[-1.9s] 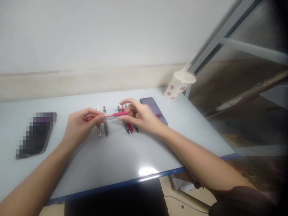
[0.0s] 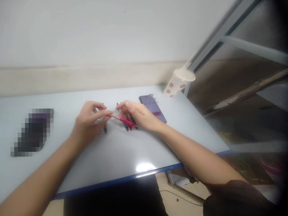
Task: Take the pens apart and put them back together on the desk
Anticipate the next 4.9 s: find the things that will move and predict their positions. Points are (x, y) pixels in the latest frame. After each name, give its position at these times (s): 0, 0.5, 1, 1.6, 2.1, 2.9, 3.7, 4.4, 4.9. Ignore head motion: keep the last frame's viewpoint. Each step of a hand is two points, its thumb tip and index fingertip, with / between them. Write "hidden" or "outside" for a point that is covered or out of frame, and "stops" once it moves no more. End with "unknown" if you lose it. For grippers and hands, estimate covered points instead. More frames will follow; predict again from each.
red pen with clear barrel: (117, 118) (125, 135) (121, 120) (125, 121) (127, 122) (133, 114) (132, 119) (123, 118) (121, 117)
left hand: (109, 115)/(113, 114) (118, 121)/(124, 122) (123, 124)/(122, 129) (115, 118)/(111, 122) (109, 120)/(108, 118) (121, 129)/(124, 120) (119, 127)/(121, 118) (125, 125)/(122, 134) (117, 121)/(113, 131)
right hand: (122, 106)/(117, 112) (116, 113)/(113, 109) (122, 102)/(125, 101) (120, 107)/(122, 101) (120, 108)/(123, 105) (127, 98)/(129, 96) (125, 100)/(128, 100) (118, 102)/(120, 96) (115, 107)/(119, 98)

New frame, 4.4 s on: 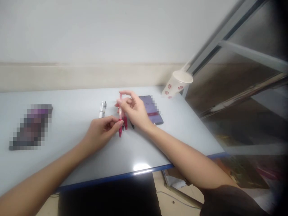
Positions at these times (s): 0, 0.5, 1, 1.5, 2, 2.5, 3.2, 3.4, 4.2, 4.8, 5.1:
black pen with gray grip: (104, 111) (104, 111) (103, 115) (104, 116) (101, 110) (106, 111) (113, 116) (113, 117) (114, 115) (115, 112) (114, 111)
left hand: (122, 123)/(119, 132) (114, 119)/(111, 129) (108, 116)/(103, 112) (106, 117)/(101, 120) (105, 109)/(101, 113) (103, 108)/(100, 103) (106, 118)/(101, 126) (106, 118)/(101, 126) (105, 118)/(101, 125) (108, 121)/(110, 121) (108, 120)/(109, 122)
right hand: (116, 100)/(119, 95) (113, 105)/(117, 97) (117, 100)/(118, 95) (112, 102)/(114, 96) (110, 108)/(113, 106) (111, 109)/(126, 122) (118, 115)/(120, 117) (117, 117)/(118, 117) (120, 116)/(120, 115) (121, 105)/(125, 96) (126, 95)/(129, 93)

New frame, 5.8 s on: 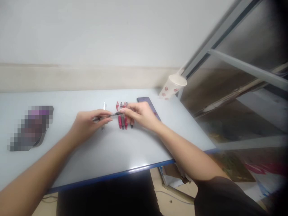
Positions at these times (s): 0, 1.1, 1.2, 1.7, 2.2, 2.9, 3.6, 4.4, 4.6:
black pen with gray grip: (112, 115) (112, 115) (112, 114) (111, 114) (113, 117) (113, 121) (124, 115) (124, 115) (127, 117)
left hand: (111, 119)/(109, 117) (107, 116)/(110, 117) (108, 116)/(109, 117) (108, 116)/(109, 117) (108, 120)/(109, 121) (108, 110)/(105, 109) (109, 118)/(105, 114) (111, 114)/(100, 101) (112, 116)/(102, 102)
right hand: (118, 110)/(127, 119) (120, 115)/(124, 118) (119, 115)/(123, 116) (118, 113)/(125, 120) (117, 119)/(123, 124) (113, 125)/(119, 126) (119, 105)/(120, 99) (120, 104)/(122, 97) (121, 102)/(122, 99)

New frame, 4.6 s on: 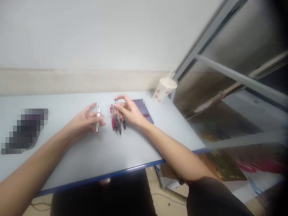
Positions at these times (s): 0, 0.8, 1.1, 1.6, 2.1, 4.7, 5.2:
black pen with gray grip: (118, 118) (109, 112) (110, 113) (112, 117) (110, 120) stops
white pen: (98, 118) (93, 112) (95, 116) (96, 117) (88, 111) (103, 123) (107, 120)
left hand: (105, 118)/(97, 104) (97, 111)/(89, 99) (100, 117)/(91, 101) (102, 120)/(93, 103) (95, 108)/(82, 97) unknown
right hand: (113, 104)/(115, 101) (103, 97)/(105, 96) (103, 101)/(105, 97) (105, 107)/(108, 104) (95, 121)/(106, 124) (109, 124)/(111, 122) (106, 117)/(105, 105)

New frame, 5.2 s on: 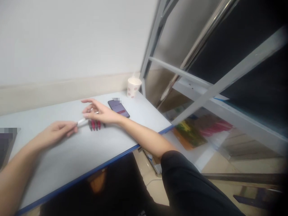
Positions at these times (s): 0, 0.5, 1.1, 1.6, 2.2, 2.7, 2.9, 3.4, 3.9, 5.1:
white pen: (84, 121) (84, 118) (83, 113) (83, 117) (82, 119) (82, 119) (80, 119) (73, 117) (72, 117) (69, 117)
right hand: (83, 118)/(80, 109) (87, 118)/(88, 116) (89, 103)/(92, 105) (86, 115)/(85, 114) (85, 118)/(83, 118) (83, 113)/(88, 120) (84, 111)/(91, 124) (81, 115)/(85, 116) (81, 115)/(87, 122) (81, 117)/(87, 121)

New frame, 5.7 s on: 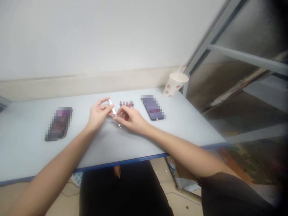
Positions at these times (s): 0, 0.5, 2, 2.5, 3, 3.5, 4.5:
white pen: (115, 113) (108, 112) (114, 112) (115, 112) (115, 114) (115, 113) (115, 121)
left hand: (115, 104)/(109, 98) (110, 106)/(107, 99) (118, 107)/(114, 102) (118, 105)/(115, 101) (118, 105)/(116, 102) (116, 105)/(114, 100) (122, 108)/(122, 106)
right hand: (113, 118)/(117, 116) (131, 106)/(131, 107) (130, 115)/(134, 118) (129, 115)/(133, 119) (130, 113)/(133, 117) (129, 113)/(133, 118) (128, 120)/(132, 120)

